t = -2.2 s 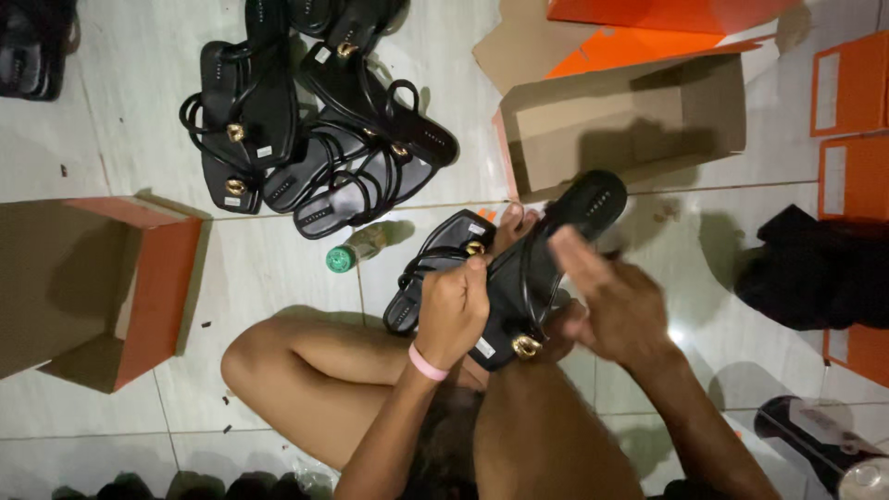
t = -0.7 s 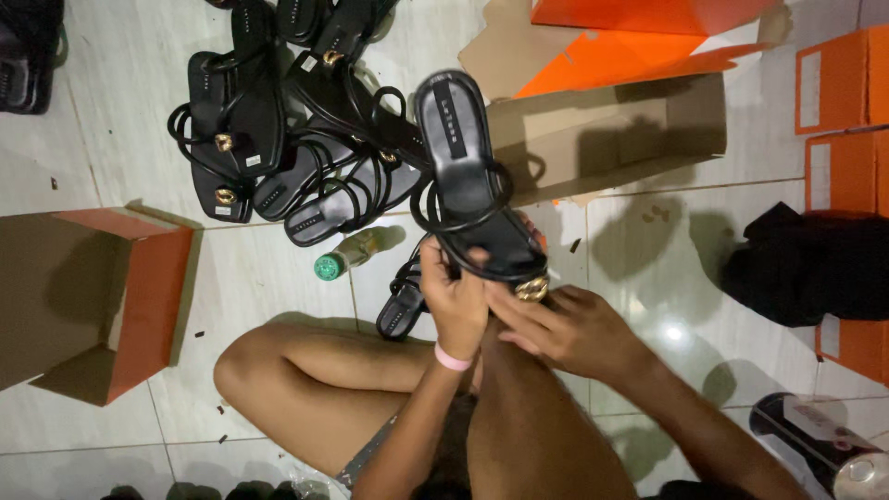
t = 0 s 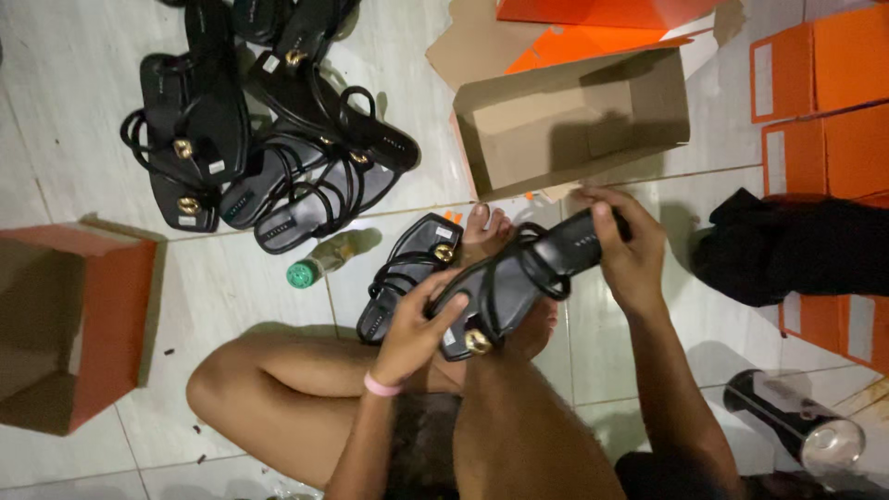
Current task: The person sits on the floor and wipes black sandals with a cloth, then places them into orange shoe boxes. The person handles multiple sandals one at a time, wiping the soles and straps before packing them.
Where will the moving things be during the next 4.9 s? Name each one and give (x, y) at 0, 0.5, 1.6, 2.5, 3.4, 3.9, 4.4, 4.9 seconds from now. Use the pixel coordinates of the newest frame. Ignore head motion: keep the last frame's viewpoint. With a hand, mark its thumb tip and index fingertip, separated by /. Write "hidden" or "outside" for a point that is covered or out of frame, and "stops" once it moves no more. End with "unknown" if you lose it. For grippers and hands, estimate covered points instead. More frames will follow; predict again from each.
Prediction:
black sandal with gold ornament: (525, 278) (600, 132) (562, 146) stops
black sandal with gold ornament: (331, 108) (331, 108) (453, 250) (396, 325) (444, 296) (459, 312) (468, 309) (487, 272)
left hand: (467, 294)/(467, 272) (450, 205)/(425, 179) (434, 350)/(419, 304) (412, 350)/(417, 338) (452, 370)/(448, 340) (395, 369)/(389, 362) (433, 362)/(429, 357) (457, 326)/(456, 315)
right hand: (605, 203)/(594, 190) (692, 74)/(689, 75) (497, 319)/(498, 278) (436, 340)/(441, 327) (477, 361)/(481, 354) (491, 359)/(488, 348) (475, 361)/(472, 342) (483, 329)/(484, 325)

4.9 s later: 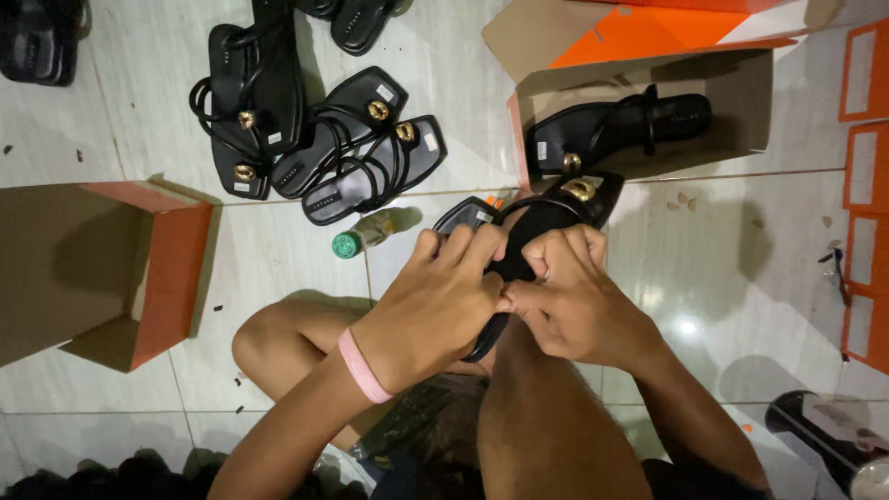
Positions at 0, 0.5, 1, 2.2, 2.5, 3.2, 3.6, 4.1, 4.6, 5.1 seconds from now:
black sandal with gold ornament: (525, 253) (508, 271) (493, 266) (470, 258) (493, 261) (525, 270) (537, 265) (555, 271) (508, 276) (491, 276)
left hand: (486, 309)/(485, 298) (469, 339)/(464, 319) (487, 315)/(476, 303) (472, 297)/(467, 282) (513, 316)/(510, 302) (492, 320)/(485, 308) (511, 311)/(508, 293) (467, 300)/(462, 297) (491, 325)/(478, 297) (512, 306)/(505, 294)
right hand: (511, 314)/(512, 310) (517, 334)/(514, 313) (550, 322)/(549, 318) (556, 327)/(549, 315) (544, 317)/(541, 297) (529, 318)/(528, 302) (529, 316)/(530, 301) (548, 321)/(544, 302) (569, 322)/(563, 303) (550, 316)/(557, 306)

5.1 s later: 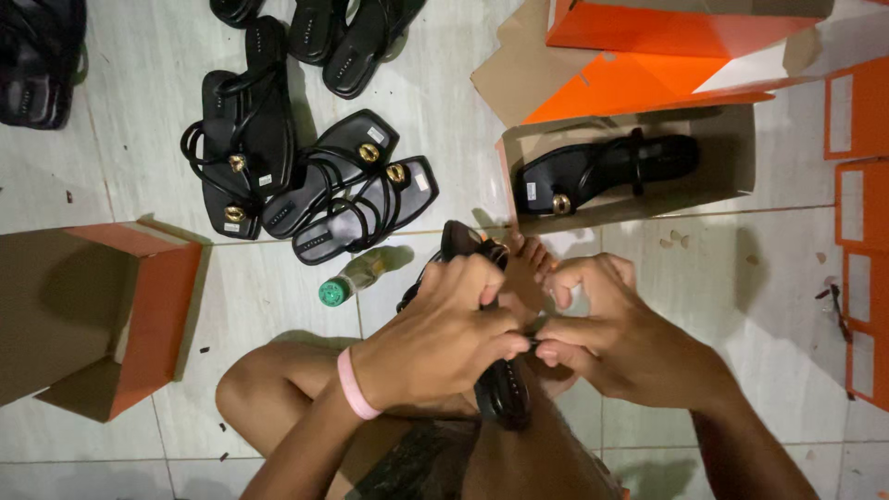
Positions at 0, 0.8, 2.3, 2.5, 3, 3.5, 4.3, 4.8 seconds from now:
black sandal with gold ornament: (489, 317) (470, 306) (516, 328) (508, 333) (506, 309) (494, 291) (533, 295) (505, 317)
left hand: (508, 348)/(502, 335) (465, 354)/(464, 343) (489, 308)/(493, 297) (491, 308)/(499, 306) (493, 351)/(495, 349) (454, 345)/(449, 334) (521, 346)/(516, 334) (474, 346)/(464, 338)
right hand: (548, 357)/(555, 347) (563, 380)/(559, 366) (515, 376)/(510, 357) (515, 374)/(507, 354) (520, 354)/(525, 340) (563, 348)/(548, 336) (546, 357)/(545, 333) (553, 349)/(551, 331)

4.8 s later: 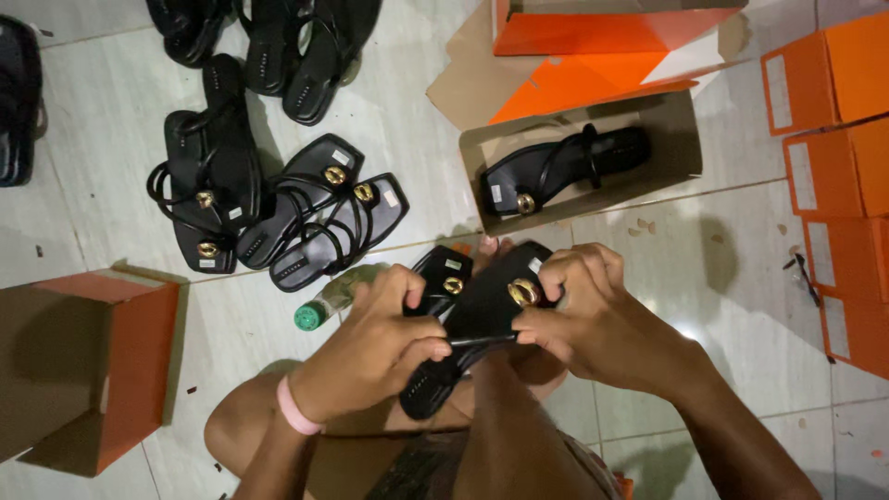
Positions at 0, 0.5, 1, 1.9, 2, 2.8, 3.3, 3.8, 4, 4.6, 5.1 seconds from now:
black sandal with gold ornament: (479, 322) (472, 302) (518, 250) (486, 259) (467, 252) (474, 219) (480, 222) (477, 224) (473, 225) (460, 228) (485, 271)
left hand: (450, 354)/(440, 347) (433, 338)/(435, 328) (485, 338)/(482, 307) (446, 322)/(446, 281) (438, 310)/(432, 278) (452, 277)/(456, 252) (440, 285)/(450, 260) (467, 312)/(451, 255) (478, 299)/(451, 257) (455, 299)/(435, 266) (469, 292)/(462, 277)
right hand: (531, 349)/(527, 331) (538, 343)/(539, 327) (561, 266)/(564, 237) (546, 313)/(534, 280) (553, 304)/(537, 258) (488, 366)/(463, 318) (510, 345)/(495, 305) (492, 350)/(470, 312) (495, 341)/(478, 304) (570, 264)/(586, 224) (501, 275)/(507, 245)

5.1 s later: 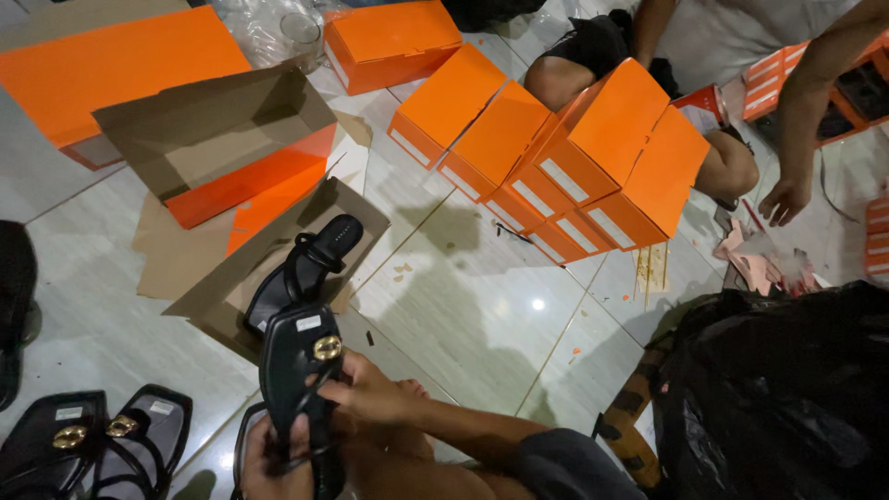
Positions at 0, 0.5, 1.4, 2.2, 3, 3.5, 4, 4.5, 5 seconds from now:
black sandal with gold ornament: (301, 396) (290, 405) (312, 403) (329, 400) (340, 406) (344, 409) (349, 403) (343, 414) (353, 399)
left hand: (303, 423)/(291, 414) (294, 432)/(287, 419) (327, 432)/(293, 420) (318, 467)/(333, 419) (338, 468)/(344, 429) (346, 472)/(351, 433) (344, 478)/(351, 438) (352, 461)/(292, 404) (332, 473)/(320, 434)
right hand: (310, 391)/(303, 361) (344, 417)/(309, 391) (341, 428)/(318, 411) (359, 349)/(340, 300) (355, 412)/(320, 387) (350, 402)/(324, 365) (365, 391)/(338, 348) (387, 366)/(352, 336) (372, 321)/(359, 320)

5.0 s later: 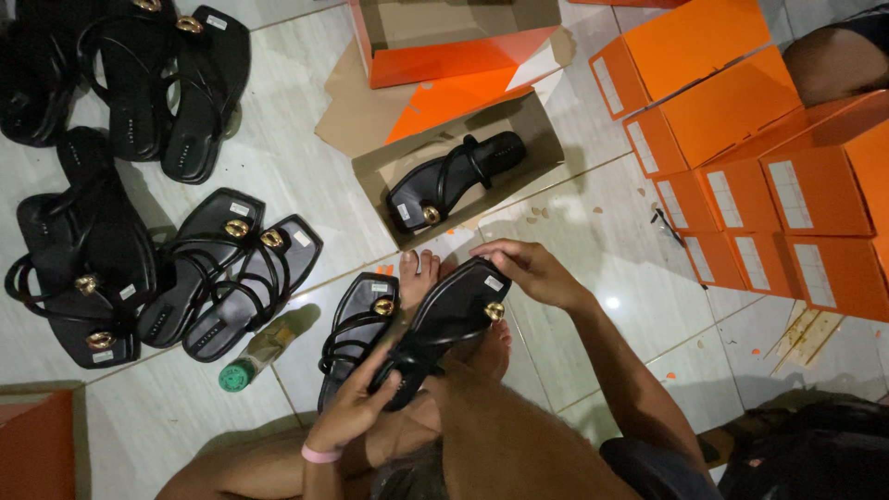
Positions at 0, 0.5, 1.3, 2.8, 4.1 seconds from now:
black sandal with gold ornament: (442, 322) (425, 326) (453, 191) (444, 193) hidden
orange cardboard shoe box: (458, 167) (458, 167) (458, 167) (443, 207) (441, 201)
left hand: (400, 377)/(398, 338) (391, 384)/(394, 341) (411, 231)/(416, 187) (401, 252)/(359, 189) (402, 258)/(408, 225)
right hand: (491, 259)/(475, 253) (493, 215)/(487, 203) (523, 199)/(549, 153) (504, 234)/(522, 161) (487, 240)/(457, 205)

